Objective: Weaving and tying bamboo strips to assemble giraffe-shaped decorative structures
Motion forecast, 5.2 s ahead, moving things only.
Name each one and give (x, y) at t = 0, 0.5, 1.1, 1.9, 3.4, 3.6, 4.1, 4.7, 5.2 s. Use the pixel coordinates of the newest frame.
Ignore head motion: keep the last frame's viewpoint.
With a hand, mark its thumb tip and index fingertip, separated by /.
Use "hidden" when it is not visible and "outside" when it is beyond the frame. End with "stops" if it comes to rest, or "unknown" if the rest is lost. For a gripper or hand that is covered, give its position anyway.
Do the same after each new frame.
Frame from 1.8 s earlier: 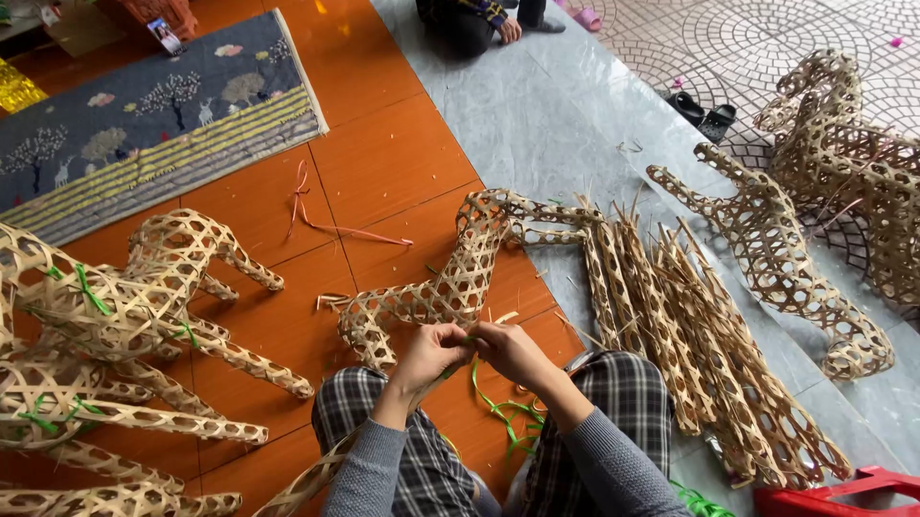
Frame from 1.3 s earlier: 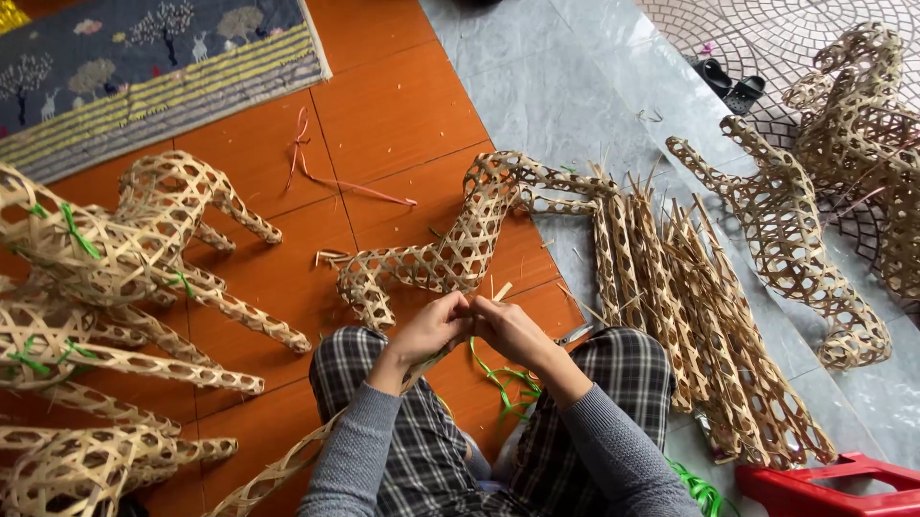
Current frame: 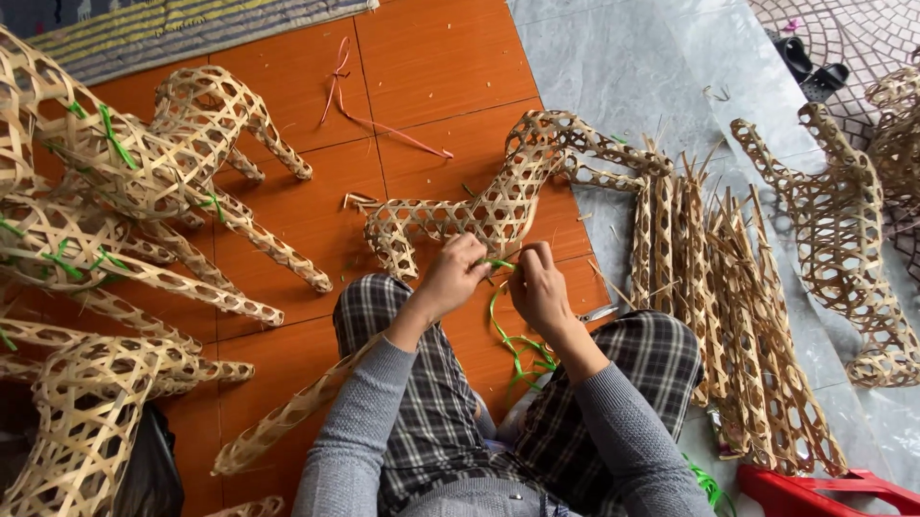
woven bamboo leg tube: (338, 376) (349, 390) (336, 408) (337, 412) (365, 380) (313, 436) (431, 329) (437, 176) (433, 239)
short green ribbon: (500, 264) (519, 250) (495, 268) (511, 222) (504, 270) (501, 285) (498, 257) (488, 158) (450, 122)
left hand: (487, 268)/(478, 272) (511, 250)/(504, 267) (503, 246)/(497, 259) (490, 264)/(490, 261) (496, 273)/(502, 256) (493, 264)/(496, 263) (498, 238)/(492, 236) (440, 170)/(441, 176) (414, 186)/(415, 190)
right hand: (517, 269)/(520, 268) (532, 251)/(531, 254) (505, 272)/(507, 267) (504, 270)/(490, 243) (505, 254)/(503, 255) (507, 254)/(505, 255) (501, 248)/(498, 248) (538, 296)/(540, 289) (566, 324)/(571, 327)

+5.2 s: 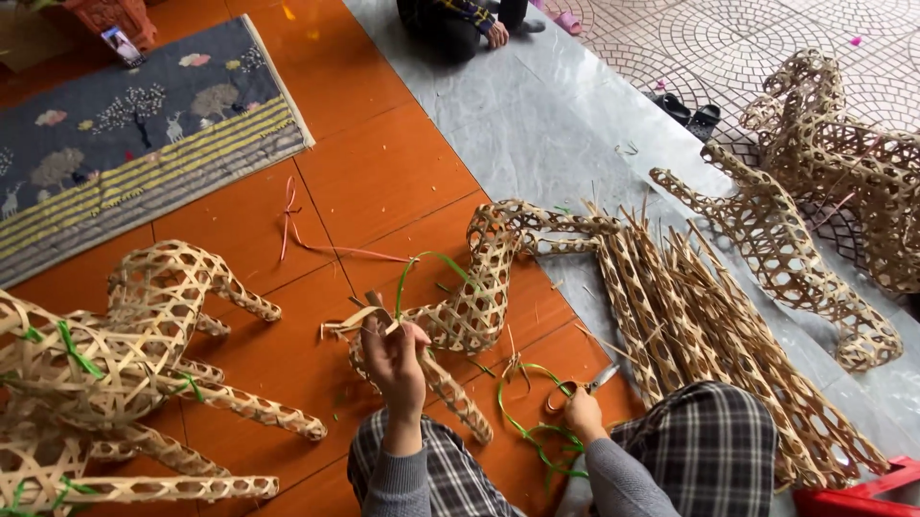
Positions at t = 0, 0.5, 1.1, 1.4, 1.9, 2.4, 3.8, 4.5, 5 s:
woven bamboo leg tube: (436, 373) (428, 371) (454, 381) (450, 385) (479, 401) (490, 394) (535, 346) (557, 342) (547, 337)
metal scissors: (586, 389) (582, 379) (564, 384) (548, 373) (526, 426) (560, 387) (620, 375) (634, 358) (580, 359)
short green ribbon: (424, 257) (403, 260) (443, 264) (437, 307) (509, 319) hidden hidden hidden hidden
left hand: (403, 326)/(405, 329) (405, 323)/(399, 301) (453, 319)/(466, 310) (454, 333)/(465, 312) (506, 354)/(531, 333) (528, 342)/(545, 326) (547, 338)/(556, 323) (572, 337)/(577, 317) (566, 343)/(560, 315)
right hand: (570, 398)/(574, 399) (567, 403)/(591, 377) (550, 368)/(563, 376) (537, 376)/(529, 369) (571, 426)/(505, 411) (601, 380)/(540, 374) (587, 373)/(609, 330) (611, 350)/(615, 364) (580, 379)/(575, 363)

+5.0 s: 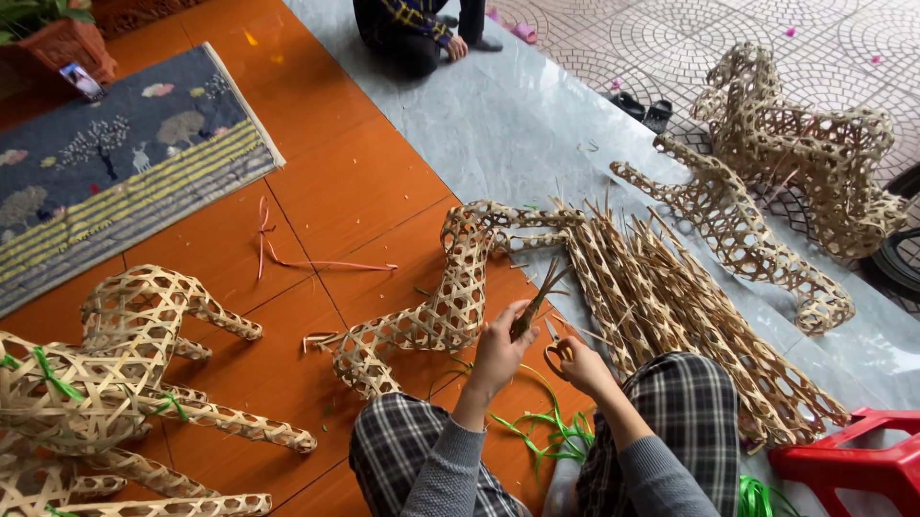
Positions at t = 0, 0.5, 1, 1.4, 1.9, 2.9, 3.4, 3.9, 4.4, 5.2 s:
woven bamboo giraffe body: (454, 306) (454, 306) (454, 306) (454, 306) (450, 303) (384, 225) (401, 237) (426, 249) (404, 255) (405, 257)
woven bamboo leg tube: (520, 325) (529, 329) (594, 284) (584, 284) (586, 286) (471, 286) (457, 291) (457, 297) (456, 303) (484, 320)
left hand: (538, 328)/(531, 303) (540, 340)/(539, 324) (487, 332)/(491, 340) (451, 343)/(454, 350) (451, 341)/(451, 349) (399, 283)/(359, 284) (426, 311)/(390, 299) (422, 321)/(420, 300) (430, 340)/(419, 310) (445, 326)/(424, 328)
right hand: (560, 366)/(554, 352) (549, 321)/(542, 293) (659, 239)/(659, 236) (649, 253)/(645, 248) (643, 255)/(639, 252) (466, 289)/(454, 272) (451, 300)/(464, 298) (459, 311)/(461, 309) (451, 304)/(451, 297) (474, 305)/(480, 329)

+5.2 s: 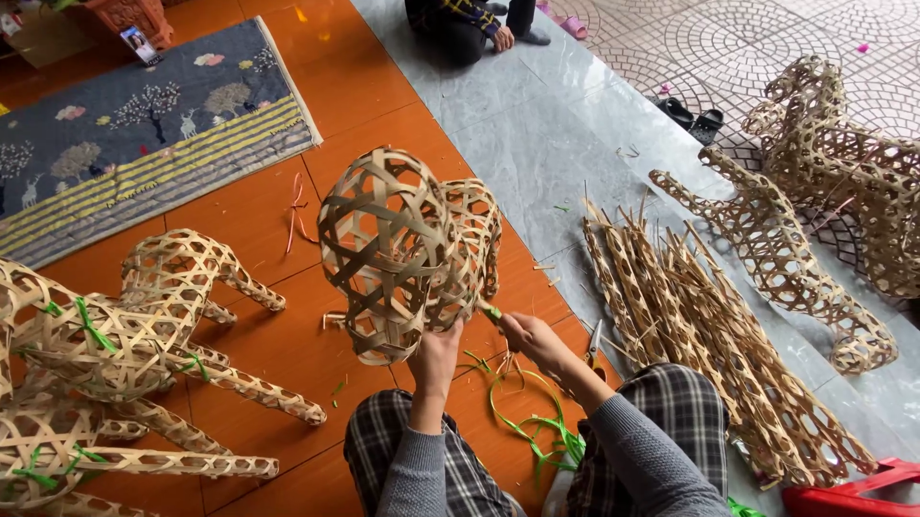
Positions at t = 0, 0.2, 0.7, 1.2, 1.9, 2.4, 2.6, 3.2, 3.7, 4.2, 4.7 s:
woven bamboo giraffe body: (438, 266) (455, 266) (438, 234) (436, 243) (425, 251) (439, 248) (445, 257) (449, 242) (448, 268) (456, 269) (445, 263)
woven bamboo leg tube: (510, 330) (505, 318) (511, 347) (508, 350) (493, 350) (494, 341) (482, 349) (489, 312) (489, 352) (490, 350) (482, 350)
left hand: (470, 331)/(448, 330) (472, 320)/(441, 313) (436, 282)/(398, 267) (439, 293)/(403, 274) (425, 294)/(395, 286) (448, 300)/(410, 288) (464, 311)/(459, 305) (448, 301)/(416, 279) (446, 325)/(409, 300) (461, 312)/(420, 299) (438, 319)/(409, 297)
right hand: (502, 314)/(504, 339) (491, 309)/(498, 323) (472, 316)/(478, 297) (463, 314)/(467, 299) (455, 327)/(457, 303) (467, 320)/(474, 306) (472, 316)/(479, 309) (473, 316)/(485, 302) (461, 335)/(471, 322) (464, 326)/(472, 307) (453, 348)/(465, 317)

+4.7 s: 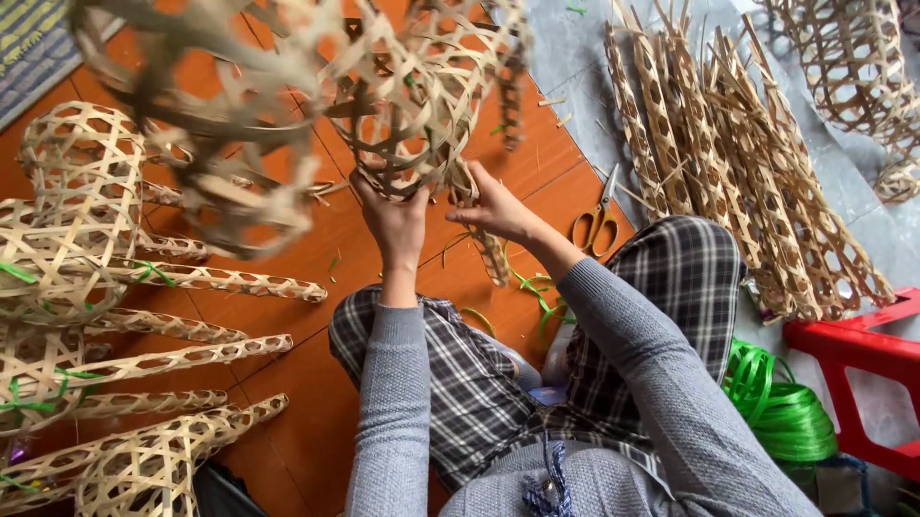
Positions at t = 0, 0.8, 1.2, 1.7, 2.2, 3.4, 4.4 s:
woven bamboo giraffe body: (417, 108) (450, 130) (427, 129) (421, 125) (426, 127) (466, 123) (488, 156)
woven bamboo leg tube: (476, 215) (473, 251) (458, 239) (453, 237) (451, 244) (520, 276) (548, 275)
thin tying strip: hidden hidden (508, 214) (488, 216) (507, 177) (475, 176) hidden
left hand: (417, 185)/(376, 161) (463, 199)/(430, 188) (442, 196)/(418, 196) (429, 190)/(405, 190) (438, 191)/(413, 184) (440, 168)/(440, 182) (458, 190)/(457, 203)
right hand: (442, 217)/(452, 177) (445, 226)/(451, 206) (475, 234)/(472, 226) (495, 204)/(500, 198) (498, 181)/(500, 178) (479, 181)/(476, 179) (479, 212)/(470, 202)

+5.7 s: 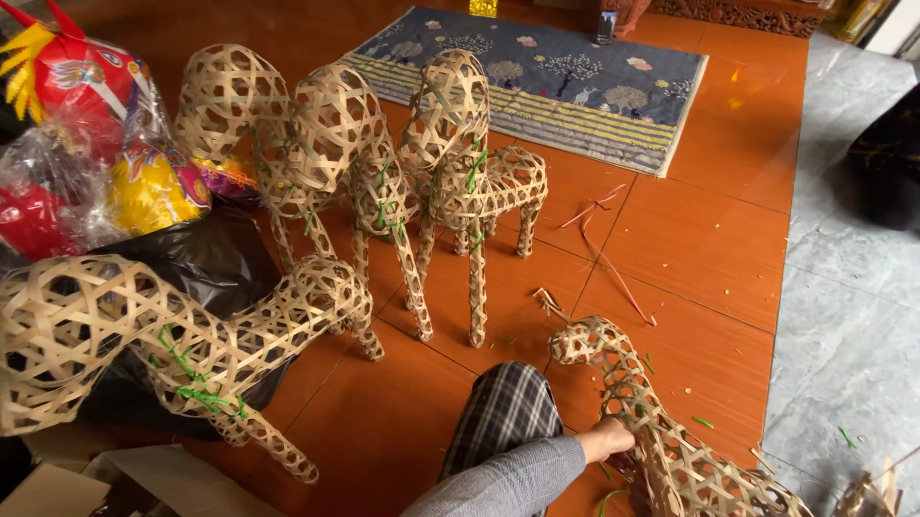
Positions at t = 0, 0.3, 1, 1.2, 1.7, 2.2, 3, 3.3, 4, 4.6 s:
woven bamboo giraffe body: (673, 460) (696, 482) (690, 498) (695, 495) (698, 497) (694, 502) (686, 499) (695, 496) (684, 482) (689, 493)
woven bamboo leg tube: (658, 481) outside outside outside outside outside outside outside outside outside
thin tying strip: hidden hidden hidden hidden (641, 477) (649, 484) (643, 493) (657, 493) (654, 469) (647, 480)
left hand: (635, 442)/(625, 433) (646, 457)/(640, 461) (638, 478)/(642, 471) (639, 478)/(643, 469) (628, 465)/(633, 467) (657, 464)/(659, 462) (636, 463)/(632, 456) (634, 471)/(635, 464) (649, 474)/(656, 474) (652, 484)/(644, 473)

